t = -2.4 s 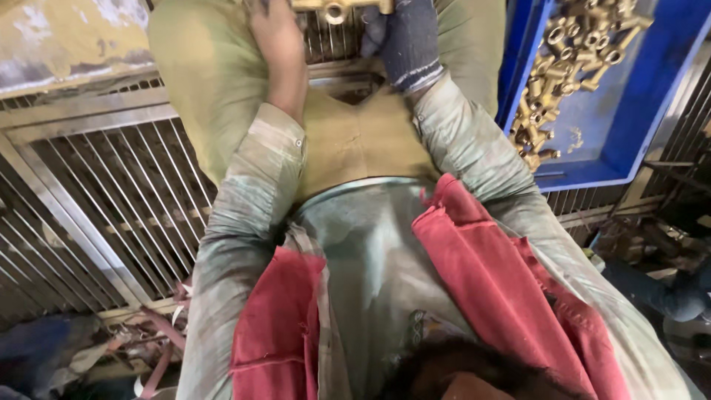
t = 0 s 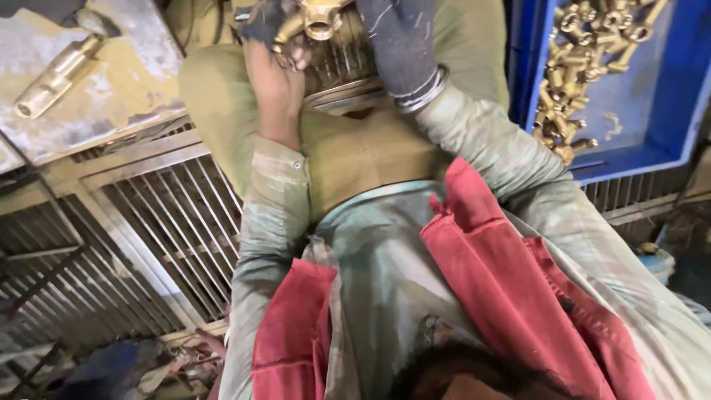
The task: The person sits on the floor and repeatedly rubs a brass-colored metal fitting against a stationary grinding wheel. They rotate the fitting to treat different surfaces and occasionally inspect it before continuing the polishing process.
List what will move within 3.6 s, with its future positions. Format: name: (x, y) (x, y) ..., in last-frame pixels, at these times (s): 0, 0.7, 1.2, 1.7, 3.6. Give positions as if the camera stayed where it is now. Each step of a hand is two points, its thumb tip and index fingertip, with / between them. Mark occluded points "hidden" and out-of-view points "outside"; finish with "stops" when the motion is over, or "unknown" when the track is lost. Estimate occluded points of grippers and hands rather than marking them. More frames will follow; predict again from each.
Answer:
brass cross-shaped pipe fitting: (319, 17) (309, 22) (328, 18) (323, 30) (329, 37)
left hand: (263, 15)/(276, 8) (283, 38)/(268, 17) (279, 34)/(280, 22) (301, 13)/(314, 18) (302, 29)/(311, 33)
right hand: (368, 4)/outside outside/(325, 11) (360, 4)/(356, 23) unknown

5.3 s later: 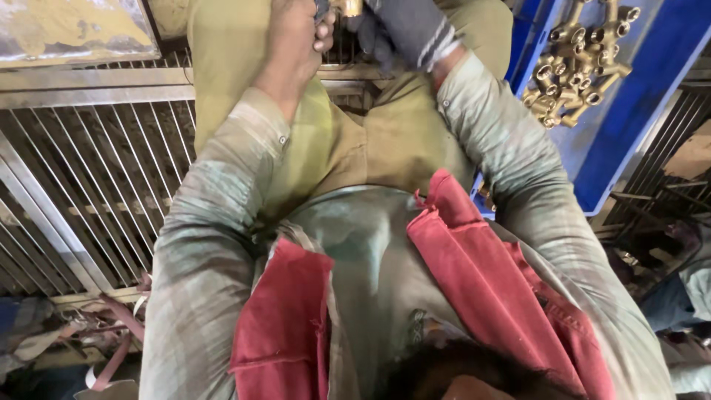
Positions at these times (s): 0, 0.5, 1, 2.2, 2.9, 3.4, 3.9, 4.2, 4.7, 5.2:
brass cross-shaped pipe fitting: (349, 6) (351, 6) (345, 14) (345, 20) outside (380, 39) (354, 0) (351, 15) (367, 5) (359, 15)
left hand: (315, 0)/(318, 2) (319, 20)/(324, 5) (318, 16)/(324, 4) (313, 7)/outside (317, 17)/outside (312, 35)/(309, 6) (293, 26)/outside (293, 17)/(300, 13) (302, 6)/(305, 13) (298, 23)/(309, 20)

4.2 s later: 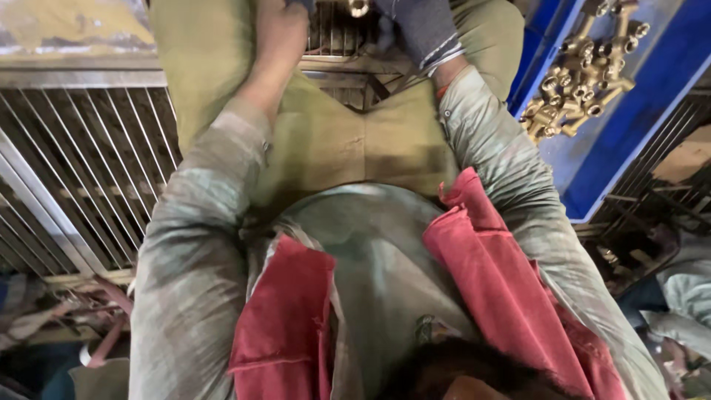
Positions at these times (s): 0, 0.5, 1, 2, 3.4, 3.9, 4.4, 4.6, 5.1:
brass cross-shaped pipe fitting: (358, 6) outside (366, 7) (405, 44) (381, 1) outside (349, 70) (337, 92) (375, 94)
left hand: (297, 3)/outside outside/(310, 1) (301, 11)/(313, 9) (338, 22)/outside (309, 11)/outside (305, 5)/outside (247, 38)/(259, 13) (253, 47)/(258, 18) (312, 73)/(318, 64)
right hand: (383, 9)/(382, 9) (412, 16)/(407, 17) (409, 22)/(397, 0) (437, 78)/(444, 27) outside (393, 2)/(401, 7) (405, 103)/(403, 78) (407, 116)/(405, 89) (419, 72)/(409, 66)

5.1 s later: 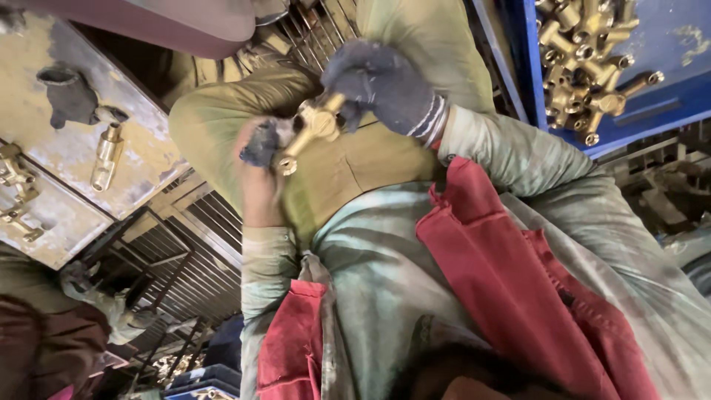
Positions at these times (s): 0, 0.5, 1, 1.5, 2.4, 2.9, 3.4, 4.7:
brass cross-shaped pipe fitting: (318, 120) (324, 71) (336, 66) (336, 60) (333, 66) (336, 73) (292, 96) (307, 42)
left hand: (260, 132)/(268, 119) outside/(168, 337) outside outside/(206, 399) (129, 249)/(176, 156) (222, 114)/(221, 98) (232, 115)/(256, 101) (282, 51)/(280, 36)
right hand: (336, 84)/(330, 81) (356, 18)/(343, 33) (361, 10)/(352, 25) (366, 0)/(356, 15) (362, 15)/(353, 29) (374, 24)/(359, 31) (340, 77)/(327, 53) (322, 74)/(322, 27)

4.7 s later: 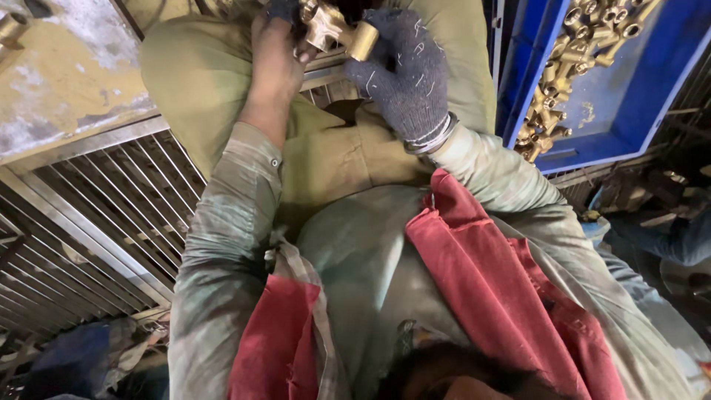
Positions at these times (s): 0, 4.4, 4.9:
brass cross-shaped pipe fitting: (329, 26) (305, 55) (307, 16)
left hand: (286, 23)/(285, 5) (239, 97)/(229, 66) (238, 21)/(250, 31)

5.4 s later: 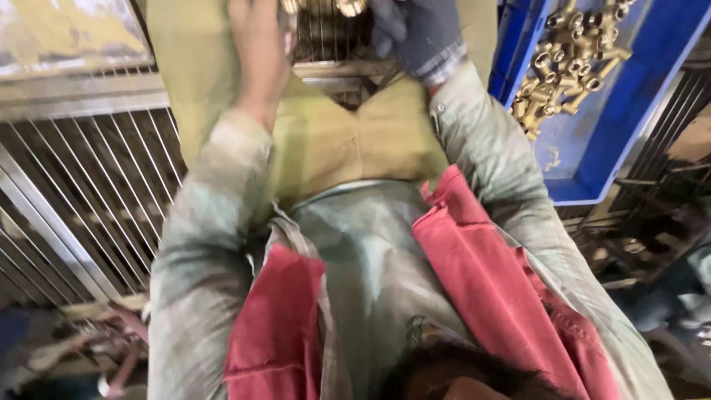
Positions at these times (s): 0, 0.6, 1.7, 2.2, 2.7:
brass cross-shaped pipe fitting: (344, 6) (382, 81) (351, 19) (322, 8) (342, 0)
left hand: (277, 3)/(282, 4) (320, 21)/(321, 10) (310, 1)/(313, 8) outside (286, 14)/outside

